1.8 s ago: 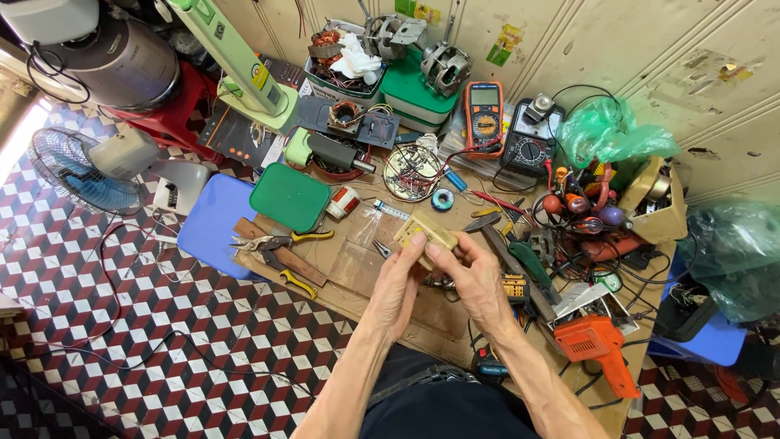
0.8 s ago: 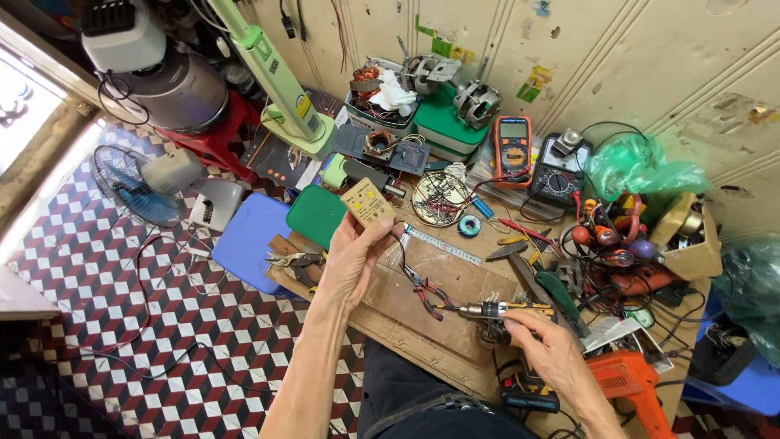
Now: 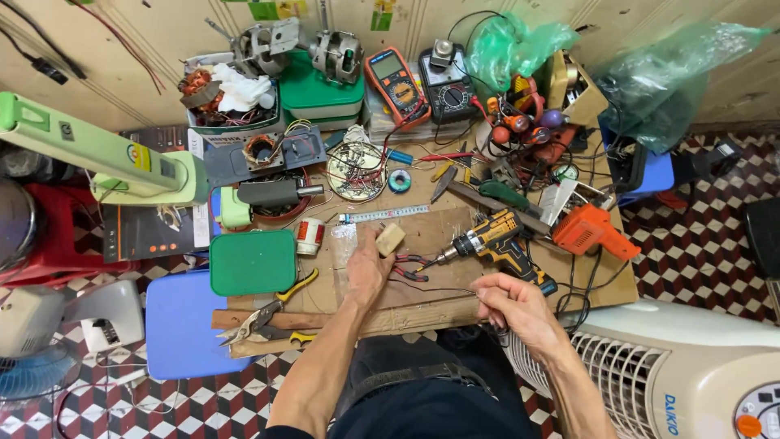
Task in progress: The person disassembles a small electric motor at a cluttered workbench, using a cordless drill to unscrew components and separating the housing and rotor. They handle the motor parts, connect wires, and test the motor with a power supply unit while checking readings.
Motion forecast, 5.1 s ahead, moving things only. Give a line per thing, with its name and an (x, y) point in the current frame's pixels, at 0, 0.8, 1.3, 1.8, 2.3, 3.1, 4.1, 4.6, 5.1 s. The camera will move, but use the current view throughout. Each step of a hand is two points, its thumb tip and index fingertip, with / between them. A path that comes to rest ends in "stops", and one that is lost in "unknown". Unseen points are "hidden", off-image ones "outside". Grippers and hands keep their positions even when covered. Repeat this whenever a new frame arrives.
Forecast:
left hand: (393, 252)/(378, 233) (378, 219)/(392, 212) (364, 235)/(382, 228) (401, 243)/(416, 237) (321, 180)/(338, 167) (272, 260)/(298, 248) (234, 214)/(249, 198) (295, 217)/(324, 217) (165, 262)/(181, 249)
right hand: (482, 294)/(472, 293) (483, 301)/(479, 291) (455, 236)/(436, 241) (455, 266)/(446, 264) (437, 283)/(432, 292) (411, 276)/(408, 284) (411, 215)/(409, 231) (523, 181)/(509, 190) (727, 226)/(705, 226)

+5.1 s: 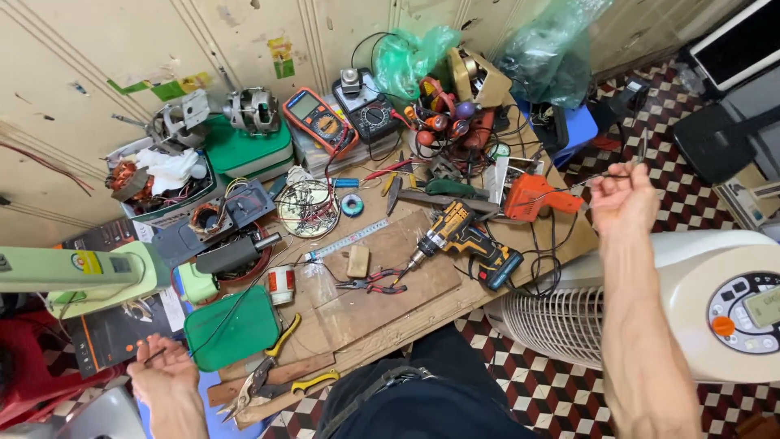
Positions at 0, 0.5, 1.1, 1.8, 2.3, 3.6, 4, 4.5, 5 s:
left hand: (135, 360)/(149, 342) (311, 247)/(342, 246) (264, 279)/(287, 277) (251, 274)/(251, 274) (370, 271)/(367, 261) (323, 350)/(317, 344) (396, 253)/(404, 231) (393, 264)/(394, 243) (399, 275)/(403, 253)
right hand: (638, 164)/(620, 170) (392, 260)/(362, 280) (427, 209)/(406, 216) (447, 181)/(423, 182) (377, 241)/(356, 245) (540, 153)/(519, 154) (434, 253)/(414, 270) (410, 269)/(400, 286) (409, 269)/(395, 278)

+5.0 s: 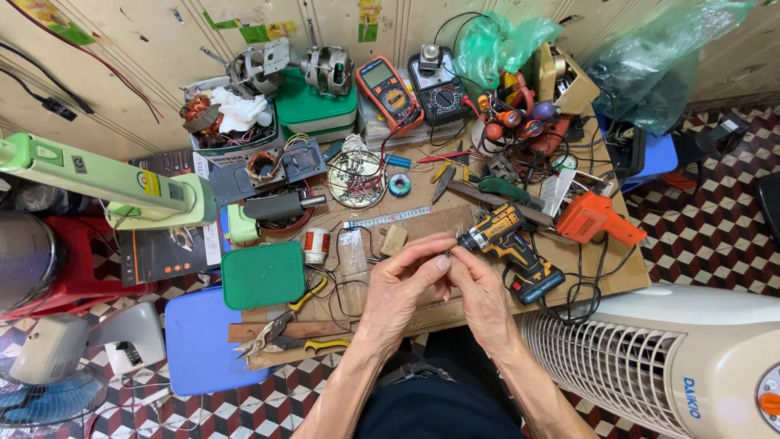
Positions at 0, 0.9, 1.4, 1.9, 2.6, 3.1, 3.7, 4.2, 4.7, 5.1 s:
left hand: (444, 264)/(451, 244) (437, 270)/(441, 251) (438, 270)/(443, 253) (438, 271)/(444, 254) (438, 269)/(445, 255) (435, 261)/(442, 249) (270, 238)/(275, 239) (375, 284)/(377, 272) (265, 250)/(284, 243) (241, 157)/(221, 142)
right hand: (451, 260)/(434, 265) (445, 266)/(442, 250) (446, 268)/(443, 251) (446, 268)/(443, 250) (446, 269)/(443, 253) (445, 270)/(442, 255) (444, 276)/(440, 273) (396, 295)/(383, 277) (396, 269)/(389, 271) (383, 240)/(380, 244)

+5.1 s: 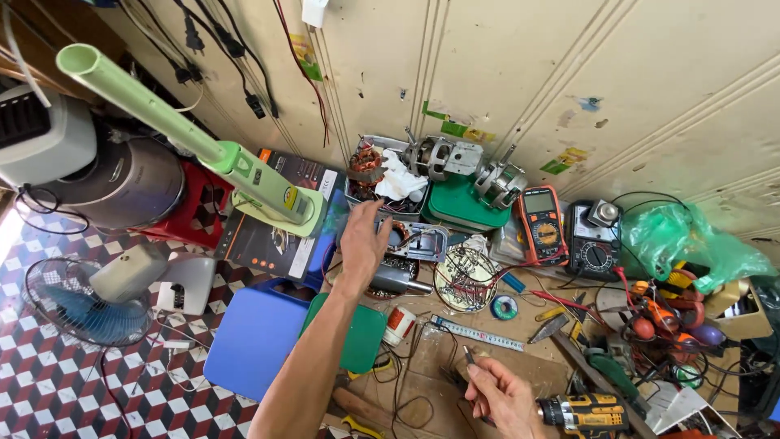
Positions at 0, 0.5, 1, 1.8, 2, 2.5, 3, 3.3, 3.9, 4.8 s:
beige power adapter with black cord: (477, 361) (477, 361) (477, 361) (477, 361) (477, 380) (490, 383) (550, 421) outside (587, 438) outside
crumpled white tissue: (400, 178) (400, 162) (400, 167) (403, 183) stops
left hand: (388, 222)/(380, 201) (392, 170)/(387, 161) (394, 184)/(397, 182) (467, 397)/(457, 371) (481, 399)/(465, 369) (506, 407)/(485, 379) outside/(557, 423) outside/(584, 435) outside/(585, 438) outside/(562, 437)
right hand: (476, 372)/(467, 368) (470, 359)/(464, 356) (477, 365)/(473, 359) (531, 415)/(529, 395) (534, 429)/(528, 408) (538, 434)/(523, 421) outside/(592, 432) outside outside outside

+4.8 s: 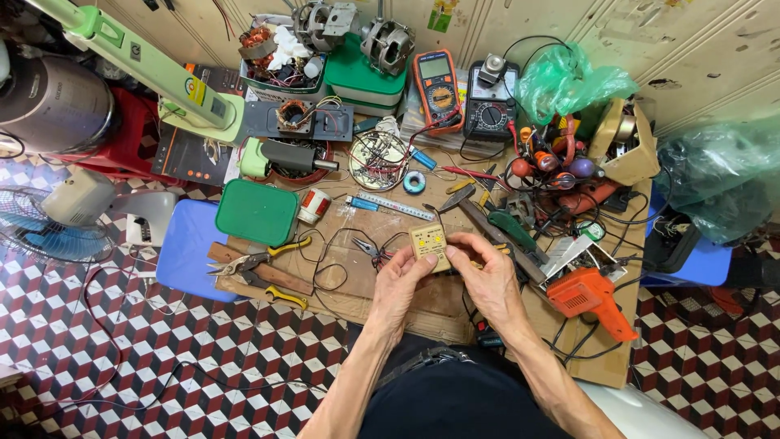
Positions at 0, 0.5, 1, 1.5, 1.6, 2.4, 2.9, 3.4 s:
left hand: (431, 259)/(429, 246) (430, 263)/(428, 250) (428, 265)/(428, 252) (421, 267)/(429, 254) (419, 268)/(428, 253) (413, 266)/(425, 253) (414, 266)/(423, 254) (410, 272)/(423, 258)
right hand: (450, 252)/(449, 240) (448, 256)/(447, 245) (448, 259)/(446, 248) (447, 259)/(445, 247) (446, 259)/(445, 248) (446, 261)/(443, 250) (445, 263)/(442, 252) (441, 265)/(439, 253)

